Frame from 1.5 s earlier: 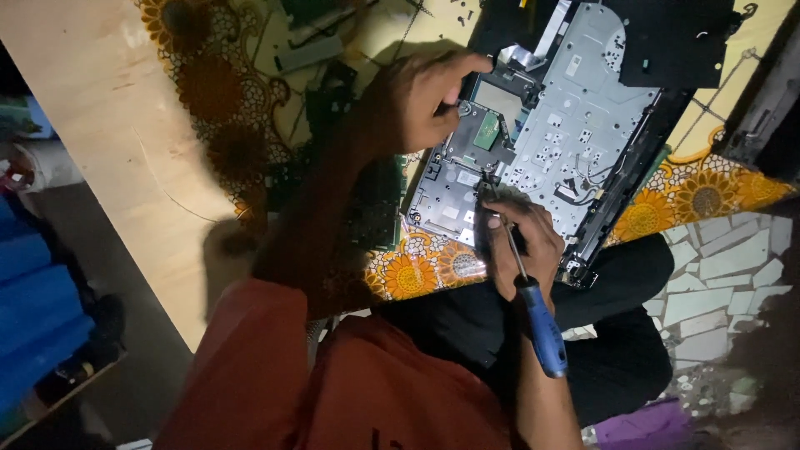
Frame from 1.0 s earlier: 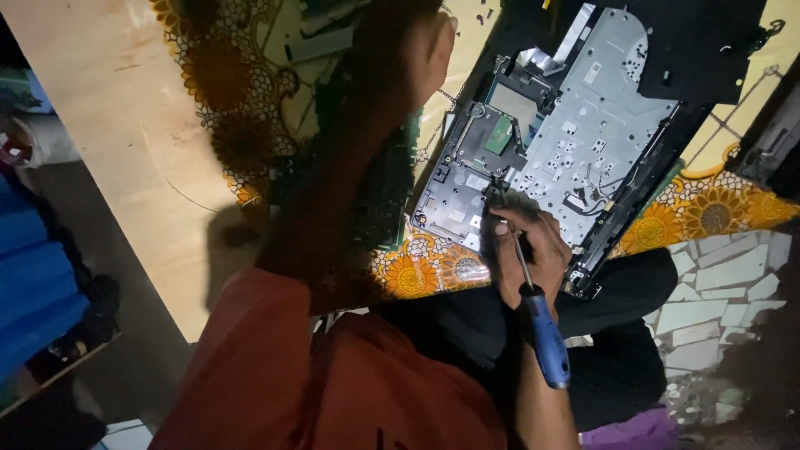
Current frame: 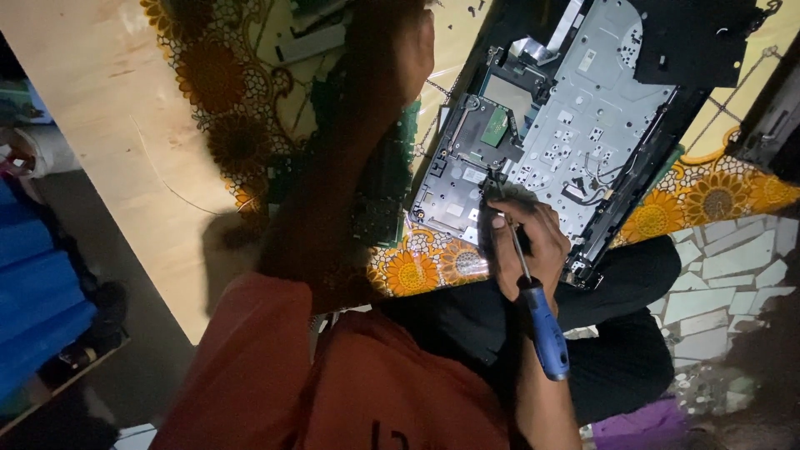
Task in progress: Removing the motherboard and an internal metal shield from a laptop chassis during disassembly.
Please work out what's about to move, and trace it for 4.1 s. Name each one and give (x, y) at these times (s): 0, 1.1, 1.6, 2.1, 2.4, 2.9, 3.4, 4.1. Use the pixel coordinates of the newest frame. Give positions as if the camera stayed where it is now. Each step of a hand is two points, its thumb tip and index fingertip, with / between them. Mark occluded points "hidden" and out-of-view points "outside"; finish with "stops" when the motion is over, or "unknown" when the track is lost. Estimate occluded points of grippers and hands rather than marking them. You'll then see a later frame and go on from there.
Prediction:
blue-handled screwdriver: (532, 294) (623, 415) outside outside outside outside (779, 389) (684, 177)
left hand: (429, 19)/(424, 11) (562, 277)/(567, 268) (622, 330)/(615, 318) (649, 345)/(637, 330) (655, 357)/(652, 320) (622, 349)/(647, 305) (548, 306)/(562, 272) (509, 217)/(512, 162)
right hand: (494, 224)/(493, 206) (566, 316)/(578, 308) (628, 381)/(636, 373) (644, 385)/(641, 373) (655, 385)/(648, 371) (638, 382)/(644, 356) (696, 339)/(683, 320) (606, 170)/(589, 167)

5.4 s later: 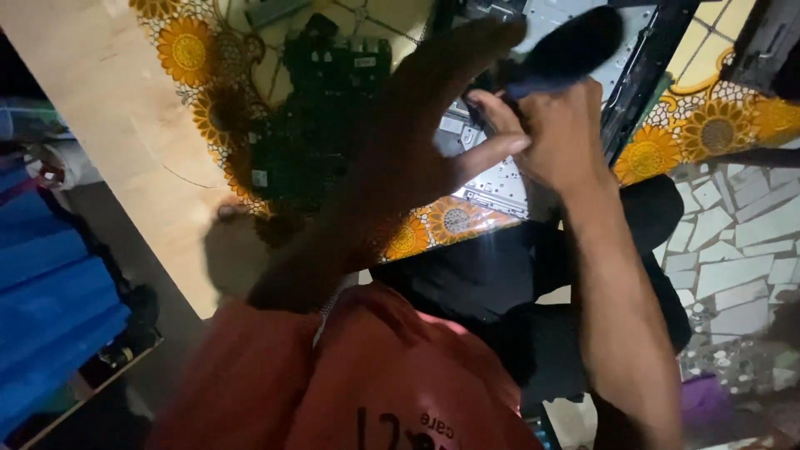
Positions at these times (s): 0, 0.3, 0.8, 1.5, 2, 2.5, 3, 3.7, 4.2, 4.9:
blue-handled screwdriver: (540, 70) (535, 72) (528, 86) (565, 90) (554, 72) (555, 65) (557, 63) (548, 68) (553, 70) (541, 84)
left hand: (514, 144)/(507, 47) (513, 112)/(533, 45) (493, 116)/(538, 33) (455, 48)/(470, 13) (455, 37)/(467, 12) (461, 37)/(467, 11) (454, 33)/(461, 4) (458, 33)/(462, 6) (456, 34)/(462, 9) (468, 87)/outside
right hand: (483, 102)/(515, 121) (552, 118)/(595, 85) (554, 114)/(560, 89) (564, 102)/(617, 83) (556, 99)/(586, 62) (554, 79)/(645, 26) (541, 84)/(620, 50) (540, 92)/(627, 42) (538, 86)/(605, 60) (555, 113)/(618, 50)

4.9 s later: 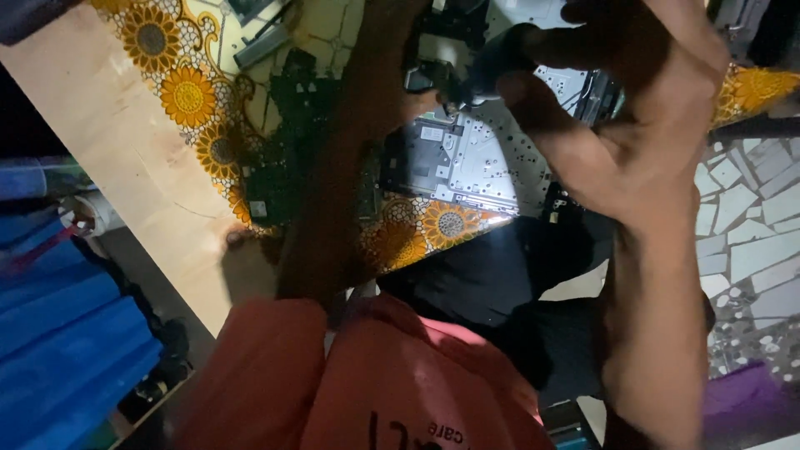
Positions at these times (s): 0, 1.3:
left hand: (449, 90)/outside (444, 105)/(452, 17)
right hand: (509, 94)/(550, 27) (490, 95)/(524, 47)

